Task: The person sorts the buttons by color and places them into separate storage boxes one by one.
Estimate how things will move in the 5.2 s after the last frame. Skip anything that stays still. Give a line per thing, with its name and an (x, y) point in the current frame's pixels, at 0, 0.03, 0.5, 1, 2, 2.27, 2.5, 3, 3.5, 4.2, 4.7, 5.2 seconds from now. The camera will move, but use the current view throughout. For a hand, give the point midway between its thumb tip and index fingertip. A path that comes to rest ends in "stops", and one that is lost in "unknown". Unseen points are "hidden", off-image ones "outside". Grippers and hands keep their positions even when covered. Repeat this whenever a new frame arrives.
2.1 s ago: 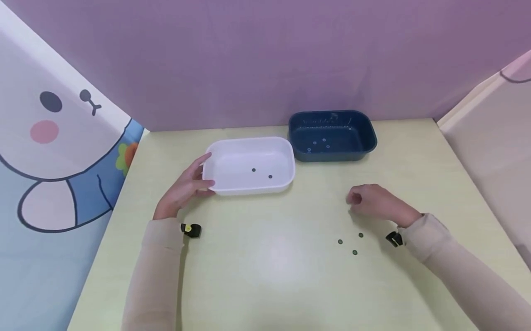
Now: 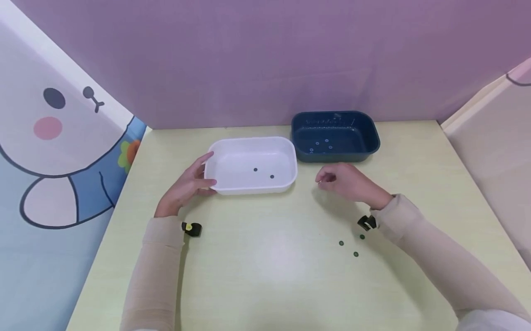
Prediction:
small dark green button: (317, 183) (316, 182) (297, 167) (282, 164) (266, 162) stops
right hand: (317, 184) (316, 183) (296, 169) (280, 165) (275, 154) (277, 156) (295, 166) (325, 190) (332, 216) (343, 245) (342, 246) (347, 245)

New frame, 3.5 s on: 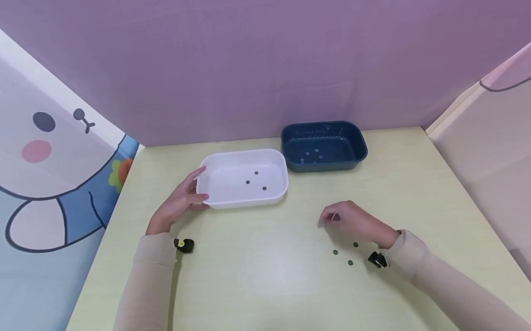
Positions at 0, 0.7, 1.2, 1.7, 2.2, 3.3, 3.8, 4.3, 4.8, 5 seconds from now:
small dark green button: (335, 252) (335, 252) (335, 252) hidden hidden (314, 216) (301, 194) (291, 185) (287, 181) (285, 180)
right hand: (323, 225) (335, 253) (335, 254) (339, 253) (332, 249) (315, 218) (299, 196) (288, 188) (284, 183) (283, 182)

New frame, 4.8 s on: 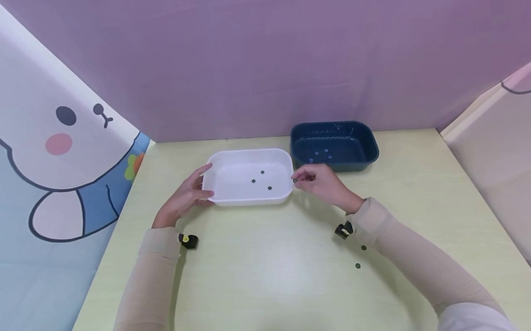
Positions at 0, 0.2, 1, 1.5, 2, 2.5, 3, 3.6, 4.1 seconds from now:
small dark green button: (295, 180) (293, 179) (290, 179) (288, 177) (286, 175) (283, 174) (280, 172) stops
right hand: (292, 182) (291, 181) (288, 180) (286, 178) (284, 177) (281, 176) (278, 174) stops

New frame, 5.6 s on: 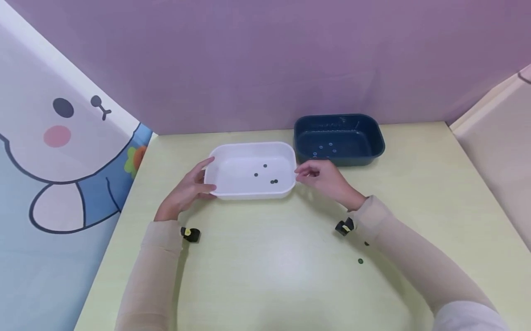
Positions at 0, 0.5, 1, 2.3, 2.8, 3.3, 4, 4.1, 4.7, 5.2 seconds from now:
small dark green button: (367, 244) (367, 244) (367, 244) (367, 244) (366, 240) (367, 241) (357, 226) (354, 219) (335, 188) (310, 175)
right hand: (295, 175) (302, 174) (324, 191) (363, 236) (365, 240) (366, 242) (356, 226) (354, 220) (333, 188) (308, 175)

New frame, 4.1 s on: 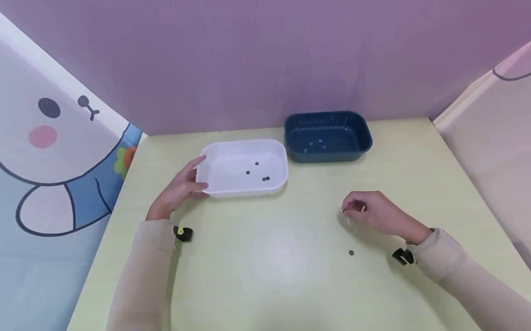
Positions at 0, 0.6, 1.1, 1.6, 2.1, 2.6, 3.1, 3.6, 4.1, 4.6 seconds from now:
small dark green button: (344, 211) (325, 181) (300, 169) (291, 170) (283, 169) (279, 165) (274, 163) (269, 163) (265, 163) (263, 163)
right hand: (344, 213) (323, 183) (299, 171) (289, 171) (282, 171) (276, 166) (271, 165) (267, 165) (263, 165) (262, 165)

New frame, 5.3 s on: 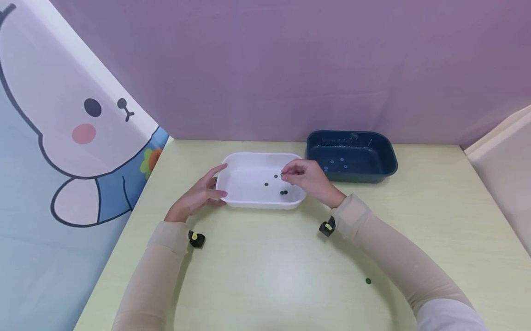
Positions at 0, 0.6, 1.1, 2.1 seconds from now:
small dark green button: (282, 175) (279, 174) (277, 174) (273, 191)

